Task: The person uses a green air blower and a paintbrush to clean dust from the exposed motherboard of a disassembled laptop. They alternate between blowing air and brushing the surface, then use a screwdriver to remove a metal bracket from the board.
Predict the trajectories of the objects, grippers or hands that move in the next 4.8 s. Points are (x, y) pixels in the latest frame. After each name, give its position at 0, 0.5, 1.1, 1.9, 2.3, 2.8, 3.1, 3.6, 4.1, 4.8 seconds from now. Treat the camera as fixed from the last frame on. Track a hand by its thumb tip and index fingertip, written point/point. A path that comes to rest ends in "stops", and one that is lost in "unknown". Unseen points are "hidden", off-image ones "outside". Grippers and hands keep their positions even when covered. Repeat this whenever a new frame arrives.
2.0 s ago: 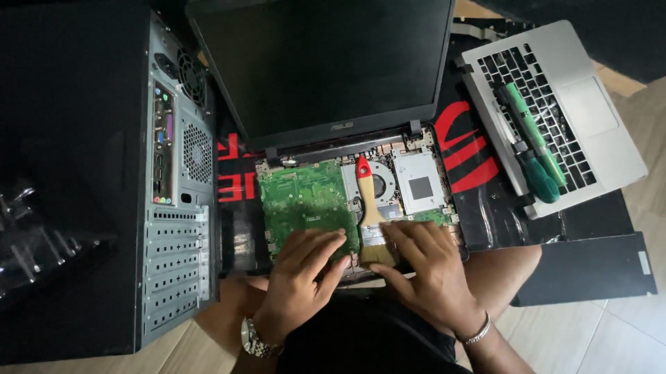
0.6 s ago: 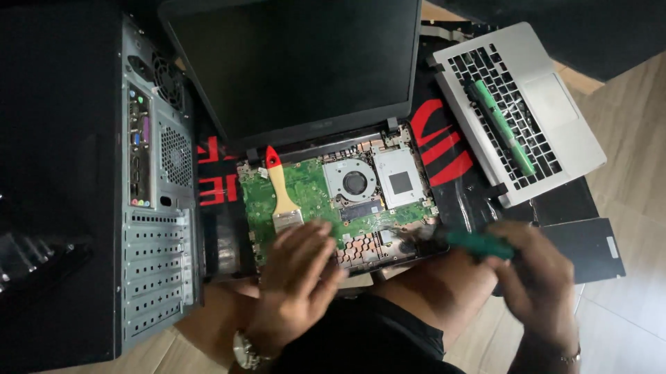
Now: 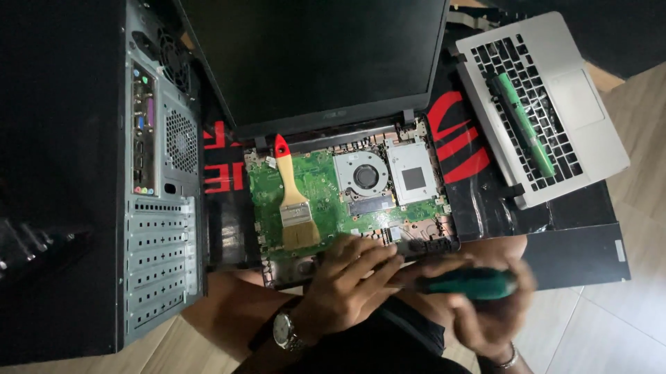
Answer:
green-handled screwdriver: (432, 284) (510, 255) (458, 178) (424, 161) (425, 169) (369, 238) (281, 214) (345, 177) (334, 190) (337, 186)
left hand: (397, 286)/(397, 257) (378, 268)/(396, 238) (392, 286)/(391, 238) (388, 258)/(375, 209) (385, 256)/(374, 211) (374, 271)/(370, 240) (298, 247)/(295, 210) (353, 180)/(342, 151) (350, 219)/(354, 208) (365, 219)/(353, 206)
right hand: (454, 298)/(511, 255) (543, 251)/(612, 225) (490, 203)/(559, 174) (458, 195)/(510, 162) (449, 215)/(501, 190) (379, 280)/(390, 231) (383, 258)/(386, 221) (387, 213)/(392, 211) (387, 212)/(400, 210) (398, 210)/(394, 204)

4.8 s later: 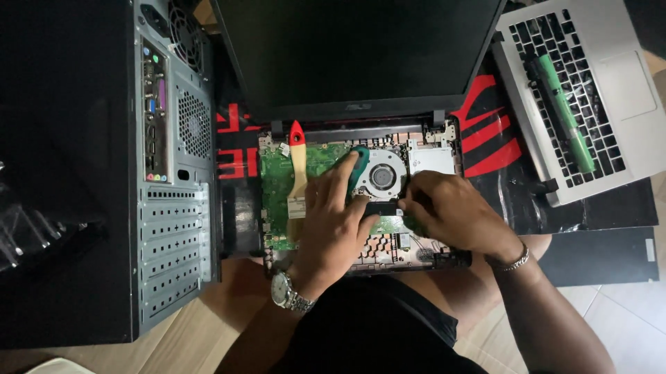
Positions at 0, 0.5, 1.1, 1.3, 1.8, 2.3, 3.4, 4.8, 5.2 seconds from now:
wooden paintbrush with red tip: (299, 184) (299, 184) (299, 184) (299, 184) (299, 184) (290, 179) (467, 305) (488, 307) (498, 289)
slim black SSD module with label: (382, 208) (385, 208) (379, 207) (399, 195) (342, 260) (250, 260) (358, 307) (402, 274) (397, 287)
left hand: (379, 213)/(366, 200) (379, 212)/(366, 200) (374, 210)/(362, 198) (373, 213)/(363, 199) (324, 277)/(348, 225) (239, 300)/(235, 220) (357, 333)/(354, 247) (393, 329)/(389, 243) (395, 319)/(401, 242)
right hand: (414, 205)/(410, 199) (409, 205)/(407, 209) (406, 213)/(405, 204) (432, 212)/(424, 196) (356, 263)/(351, 238) (287, 216)/(279, 172) (395, 307)/(392, 283) (431, 298)/(416, 281) (437, 289)/(433, 262)

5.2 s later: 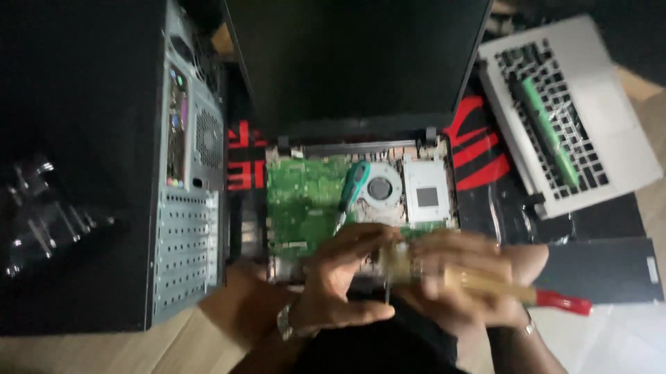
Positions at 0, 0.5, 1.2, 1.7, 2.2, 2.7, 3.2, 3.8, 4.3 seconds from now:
wooden paintbrush with red tip: (484, 286) (497, 300) (483, 281) (474, 272) (482, 257) (476, 253) (462, 271) (489, 260) (485, 258)
slim black SSD module with label: (387, 278) (409, 242) (411, 231) (405, 231) (399, 232) (395, 234) (397, 231) (397, 247) (389, 257)
left hand: (385, 309)/(391, 237) (408, 277)/(419, 197) (404, 254)/(431, 185) (399, 252)/(421, 187) (394, 252)/(415, 189) (397, 258)/(405, 191) (398, 259)/(400, 183) (392, 287)/(395, 187) (386, 298)/(388, 197)
right hand: (426, 285)/(423, 260) (444, 286)/(424, 266) (448, 270)/(424, 259) (431, 265)/(409, 252) (439, 265)/(413, 249) (430, 250)/(414, 233) (424, 262)/(405, 251) (433, 264)/(430, 241) (433, 272)/(424, 246)

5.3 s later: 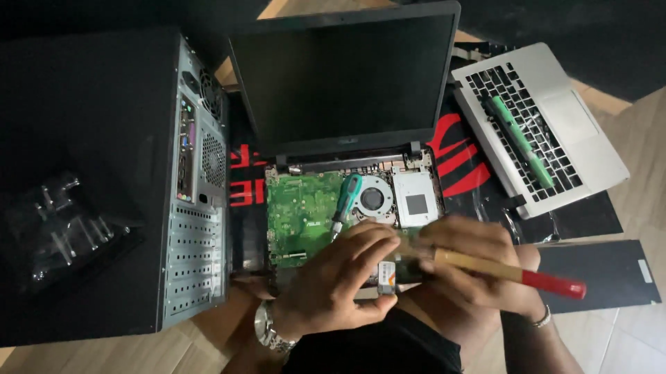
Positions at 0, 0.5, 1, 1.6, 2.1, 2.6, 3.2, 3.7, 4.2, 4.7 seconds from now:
wooden paintbrush with red tip: (483, 266) (471, 270) (461, 277) (471, 258) (431, 274) (428, 251) (477, 251) (470, 279) (470, 263) (472, 257)
slim black SSD module with label: (387, 270) (380, 264) (382, 257) (384, 268) (376, 234) (394, 267) (386, 267) (389, 267) (384, 254) (379, 258)
left hand: (394, 295)/(395, 238) (389, 288)/(389, 236) (391, 287)/(381, 227) (387, 303)/(376, 223) (403, 256)/(362, 204) (386, 312)/(394, 242) (381, 305)/(369, 224) (382, 310)/(369, 227) (381, 307)/(369, 228) (367, 293)/(369, 224)
right hand: (443, 268)/(436, 261) (424, 276)/(404, 259) (426, 279)/(421, 264) (429, 275)/(422, 251) (387, 258)/(385, 240) (411, 260)/(401, 251) (415, 264)/(422, 245) (448, 242)/(432, 254) (416, 292)/(414, 269) (418, 278)/(417, 257)

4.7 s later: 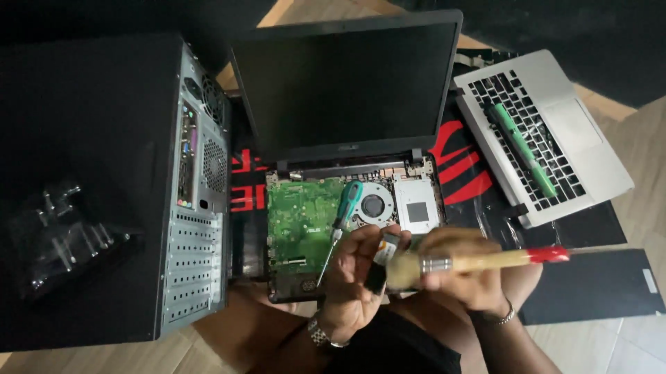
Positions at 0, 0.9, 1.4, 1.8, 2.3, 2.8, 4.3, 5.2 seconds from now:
wooden paintbrush with red tip: (477, 262) (456, 321) (466, 293) (468, 303) (498, 258) (443, 301) (428, 279) (461, 285)
slim black SSD module with label: (382, 262) (388, 289) (387, 285) (388, 283) (378, 268) (385, 270) (386, 265) (376, 278)
left hand: (370, 298)/(373, 227) (381, 328)/(389, 231) (383, 332)/(381, 237) (384, 329)/(378, 238) (388, 309)/(379, 243) (392, 307)/(392, 230) (394, 301)/(395, 235) (375, 325)/(350, 220)
right hand: (421, 282)/(420, 261) (403, 310)/(392, 302) (408, 306)/(407, 290) (414, 306)/(412, 294) (436, 269)/(436, 251) (400, 302)/(390, 287) (397, 292)/(389, 284) (408, 302)/(408, 279)

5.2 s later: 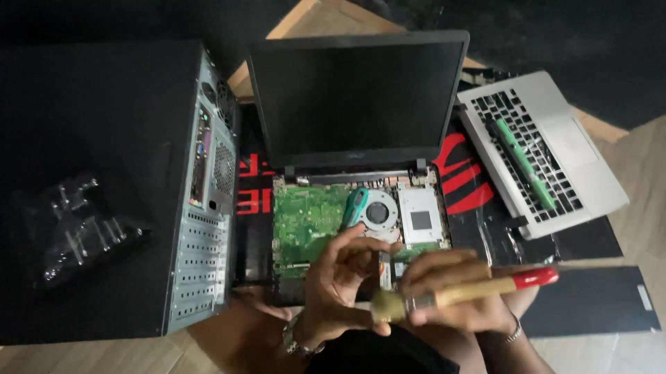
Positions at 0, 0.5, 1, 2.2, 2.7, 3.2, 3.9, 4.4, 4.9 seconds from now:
wooden paintbrush with red tip: (463, 292) (396, 241) (378, 234) (378, 234) (378, 234) (384, 234) (438, 248) (356, 276) (348, 264)
green-handled screwdriver: (351, 222) (351, 222) (351, 222) (351, 222) (351, 222) (351, 222) (324, 229) (279, 238) (272, 232)
slim black SSD module with label: (385, 278) (333, 263) (379, 286) (514, 191) (512, 197) stops
left hand: (382, 326)/(359, 223) (341, 304)/(310, 220) (387, 329)/(367, 243) (432, 315)/(435, 287) unknown
right hand: (413, 306)/(412, 284) (397, 265)/(406, 225) (393, 263)/(397, 266) (531, 195)/(533, 197) (430, 259)/(434, 253) (374, 264)/(386, 226) (399, 259)/(412, 245) (317, 269)/(311, 267) (313, 253)/(300, 257)

